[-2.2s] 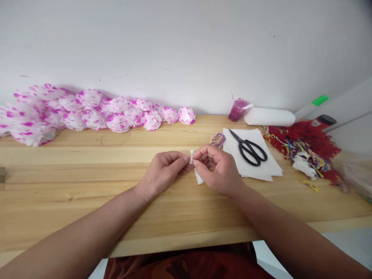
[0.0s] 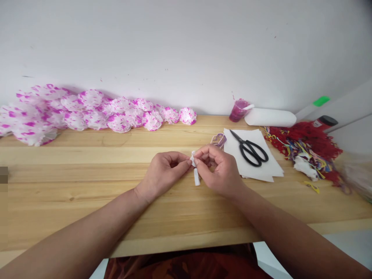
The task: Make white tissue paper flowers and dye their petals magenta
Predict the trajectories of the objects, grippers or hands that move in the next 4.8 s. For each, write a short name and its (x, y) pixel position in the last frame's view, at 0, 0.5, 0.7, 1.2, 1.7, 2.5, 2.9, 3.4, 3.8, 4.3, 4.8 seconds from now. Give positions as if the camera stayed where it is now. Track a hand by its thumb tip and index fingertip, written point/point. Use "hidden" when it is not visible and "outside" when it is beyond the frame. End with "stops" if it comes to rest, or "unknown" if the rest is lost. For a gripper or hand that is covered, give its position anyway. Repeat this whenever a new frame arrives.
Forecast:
left hand: (195, 161)/(194, 167) (191, 157)/(192, 170) (190, 156)/(191, 170) (190, 156)/(190, 170) (190, 155)/(190, 170) (189, 156)/(189, 171) (189, 156)/(190, 171) (190, 156)/(191, 170) (189, 156)/(191, 171) (190, 157)/(192, 169) (196, 163)/(195, 166)

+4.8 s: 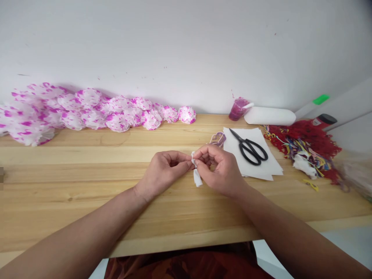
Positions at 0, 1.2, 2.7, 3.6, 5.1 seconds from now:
white folded tissue paper flower: (195, 168) (195, 166) (192, 162) (194, 163) (193, 157)
right hand: (197, 163)/(195, 160) (198, 163)/(200, 163) (198, 164)/(199, 167) (196, 163)/(197, 163) (194, 163)/(195, 161)

